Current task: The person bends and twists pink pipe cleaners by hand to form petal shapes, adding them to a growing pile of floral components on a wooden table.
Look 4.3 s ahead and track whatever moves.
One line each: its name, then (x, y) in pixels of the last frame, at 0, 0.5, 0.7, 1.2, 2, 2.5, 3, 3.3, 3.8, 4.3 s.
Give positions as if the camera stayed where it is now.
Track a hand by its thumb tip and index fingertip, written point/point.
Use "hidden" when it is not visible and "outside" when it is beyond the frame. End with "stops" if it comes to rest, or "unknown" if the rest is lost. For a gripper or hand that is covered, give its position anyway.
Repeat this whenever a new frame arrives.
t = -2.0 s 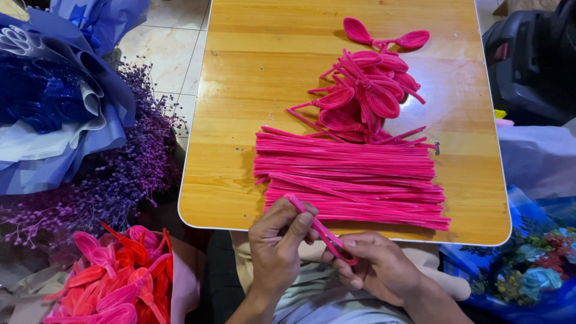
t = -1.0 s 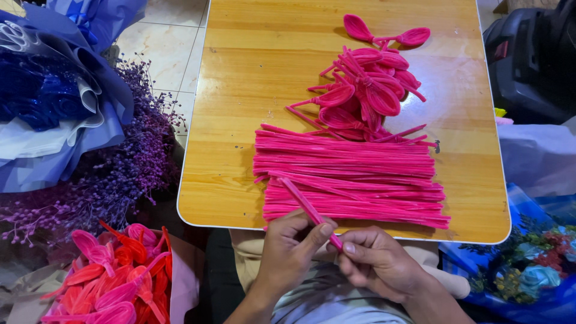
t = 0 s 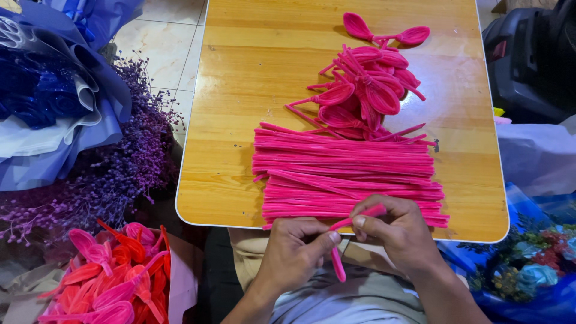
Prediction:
pink pipe cleaner: (337, 229) (332, 235) (330, 234) (325, 234) (322, 222) (316, 225) (299, 219) (294, 213) (262, 218) (293, 227)
pink pipe cleaner: hidden hidden hidden hidden hidden hidden hidden (357, 163) (320, 241) (345, 258)
left hand: (339, 234)/(341, 244) (327, 216)/(328, 232) (324, 211)/(328, 222) (315, 209)/(322, 214) (327, 217)/(329, 224) (308, 207)/(317, 207) (292, 207)/(298, 211) (307, 218)/(313, 212) (253, 188)/(266, 190) (324, 214)/(328, 219)
right hand: (351, 220)/(351, 220) (334, 233)/(333, 238) (329, 233)/(326, 237) (327, 239)/(322, 248) (328, 239)/(326, 248) (325, 237)/(335, 254) (368, 183)/(365, 182) (381, 183)/(380, 176) (355, 269)/(349, 275) (359, 226)/(360, 211)

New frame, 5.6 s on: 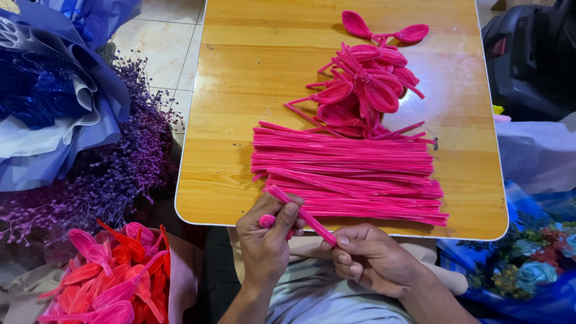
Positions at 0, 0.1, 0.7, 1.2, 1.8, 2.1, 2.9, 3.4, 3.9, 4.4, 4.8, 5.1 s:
pink pipe cleaner: (267, 221) (266, 220) (299, 231) (309, 241) (290, 232) (291, 231) (297, 230) (293, 222) (329, 234) (314, 239) (307, 232) (307, 232)
pink pipe cleaner: (304, 215) (302, 214) (326, 225) (341, 227) (329, 236) (328, 230) (322, 226) (352, 210) (331, 230) (329, 226) (322, 215) (322, 214)
left hand: (294, 202)/(302, 202) (292, 202)/(299, 202) (333, 224)/(326, 242) (340, 238)/(341, 244) (323, 213)/(324, 220) (323, 216)/(326, 207) (323, 210)/(320, 230) (287, 212)/(312, 187) (326, 214)/(327, 199) (311, 211)/(313, 204) (297, 203)/(296, 199) (296, 204)/(295, 198)
right hand: (339, 242)/(326, 251) (340, 243)/(332, 248) (343, 232)/(331, 226) (352, 216)/(355, 219) (329, 235)/(332, 241) (327, 233)/(321, 243) (327, 237)/(323, 241) (354, 216)/(352, 212) (333, 231)/(332, 235) (337, 228)/(341, 218) (354, 192)/(353, 193) (356, 195)/(356, 190)

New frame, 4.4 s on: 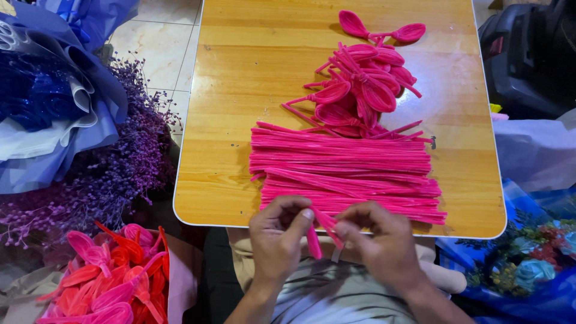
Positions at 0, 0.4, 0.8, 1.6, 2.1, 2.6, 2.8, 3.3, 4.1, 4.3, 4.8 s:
pink pipe cleaner: (313, 239) (306, 232) (306, 232) (313, 233) (315, 227) (330, 245) (331, 248) (323, 266) (346, 246) hidden hidden
pink pipe cleaner: (328, 226) (321, 215) (321, 214) (328, 217) (328, 211) (347, 243) (349, 248) (334, 273) hidden hidden hidden
pink pipe cleaner: hidden hidden hidden (482, 139) (413, 198) (354, 247) (360, 250) (343, 240) (352, 229) (354, 226) (346, 235)
left hand: (310, 211)/(311, 204) (295, 204)/(295, 199) (295, 204)/(293, 198) (304, 204)/(303, 198) (302, 200)/(297, 190) (323, 220)/(327, 208) (326, 218)/(329, 211) (338, 231)/(340, 236) (344, 234)/(355, 247) (345, 232)/(352, 247) (341, 238)/(340, 256)
right hand: (336, 228)/(340, 218) (353, 192)/(352, 193) (355, 195)/(355, 189) (466, 142)/(470, 147) (392, 226)/(391, 225) (343, 225)/(340, 227) (341, 224)/(340, 228) (366, 217)/(355, 220) (376, 212)/(359, 210) (382, 212)/(372, 206) (361, 243)/(348, 228)

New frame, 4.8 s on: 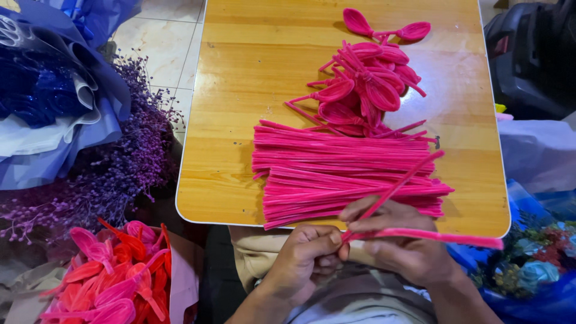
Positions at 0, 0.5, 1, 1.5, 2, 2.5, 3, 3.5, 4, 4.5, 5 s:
pink pipe cleaner: hidden hidden hidden hidden (334, 264) (319, 238) (310, 221) (331, 236) (331, 244) stops
pink pipe cleaner: (350, 235) (355, 248) (351, 222) (350, 228) (338, 229) (316, 204) (295, 196) (328, 211) stops
left hand: (345, 237)/(343, 255) (349, 248)/(347, 267) (343, 232)/(345, 234) (348, 240)/(345, 248) (345, 239)/(344, 235) (320, 210)/(319, 207) (297, 198)/(301, 200) (336, 218)/(336, 214) (338, 217)/(337, 221) (341, 221)/(338, 224) (341, 222)/(336, 224)
right hand: (365, 242)/(352, 228) (357, 253)/(347, 243) (349, 226)/(349, 228) (347, 235)/(351, 238) (349, 225)/(349, 212) (369, 219)/(370, 217) (352, 256)/(352, 251) (338, 227)/(344, 237) (342, 228)/(357, 243) (344, 232)/(357, 249) (343, 235)/(347, 242)

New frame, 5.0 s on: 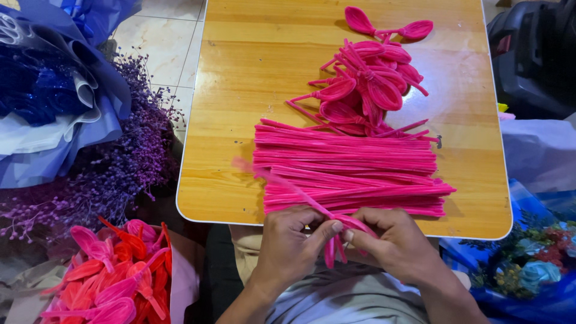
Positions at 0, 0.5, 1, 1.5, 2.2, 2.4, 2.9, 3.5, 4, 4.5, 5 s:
pink pipe cleaner: (333, 248) (333, 241) (337, 231) (341, 229) (333, 236) (330, 232) (331, 225) (334, 209) (341, 216) stops
pink pipe cleaner: (328, 214) (328, 212) (324, 212) (330, 206) (322, 206) (322, 204) (323, 200) (321, 191) (337, 213) (345, 217) (344, 216)
left hand: (341, 222)/(335, 224) (338, 224)/(333, 223) (334, 218)/(329, 225) (337, 213)/(333, 215) (337, 212)/(329, 224) (336, 209)/(326, 225) (334, 205)/(331, 208) (312, 200)/(308, 193) (333, 217)/(329, 214) (339, 221)/(337, 221) (341, 220)/(339, 213)
right hand: (343, 234)/(347, 242) (336, 235)/(339, 247) (338, 236)/(335, 223) (332, 245)/(321, 252) (342, 232)/(330, 230) (335, 237)/(323, 232) (327, 236)/(326, 247) (338, 225)/(339, 240) (344, 231)/(350, 247) (349, 231)/(333, 222) (340, 236)/(334, 240)

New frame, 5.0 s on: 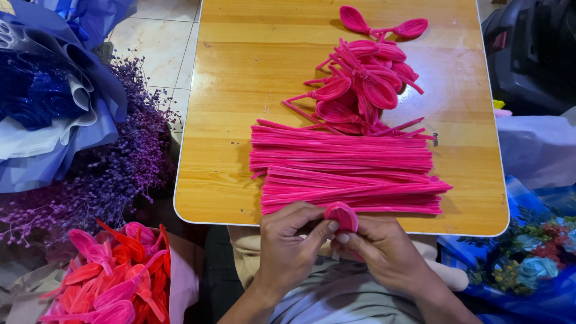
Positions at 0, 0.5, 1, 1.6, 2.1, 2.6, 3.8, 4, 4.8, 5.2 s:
pink pipe cleaner: (341, 217) (330, 224) (324, 232) (336, 244) (337, 243) (326, 241) (341, 240) (345, 249) (353, 246) (331, 228)
pink pipe cleaner: (341, 215) (330, 224) (324, 232) (336, 244) (340, 243) (330, 239) (348, 239) (351, 250) (358, 248) (339, 227)
left hand: (338, 220)/(336, 213) (323, 208)/(328, 227) (310, 220)/(320, 223) (335, 246)/(319, 257) (334, 238)/(322, 255) (340, 240)/(334, 257) (339, 238)/(339, 247) (347, 248)/(347, 256) (348, 257)/(344, 255) (326, 233)/(330, 225)
right hand: (338, 236)/(332, 240) (339, 233)/(337, 239) (341, 236)/(366, 246) (338, 245)/(361, 254) (341, 250)/(335, 235) (341, 249)/(341, 239) (363, 233)/(360, 231) (368, 223)/(374, 225) (356, 235)/(357, 229) (336, 242)/(345, 246)

